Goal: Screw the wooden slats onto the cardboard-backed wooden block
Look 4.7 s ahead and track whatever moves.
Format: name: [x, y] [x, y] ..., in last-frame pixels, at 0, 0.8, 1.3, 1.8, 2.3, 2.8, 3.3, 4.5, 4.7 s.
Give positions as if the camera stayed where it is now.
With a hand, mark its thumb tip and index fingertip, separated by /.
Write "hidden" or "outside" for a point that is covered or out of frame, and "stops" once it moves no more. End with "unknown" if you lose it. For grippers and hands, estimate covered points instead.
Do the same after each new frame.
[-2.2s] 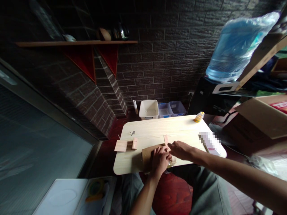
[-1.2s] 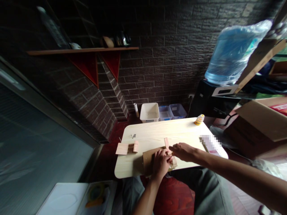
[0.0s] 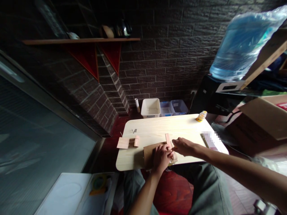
right hand: [174, 149]/[177, 149] [173, 150]/[173, 149] [174, 150]/[171, 148] [173, 151]/[174, 147] [174, 149]/[171, 148] [173, 149]/[174, 148] stops

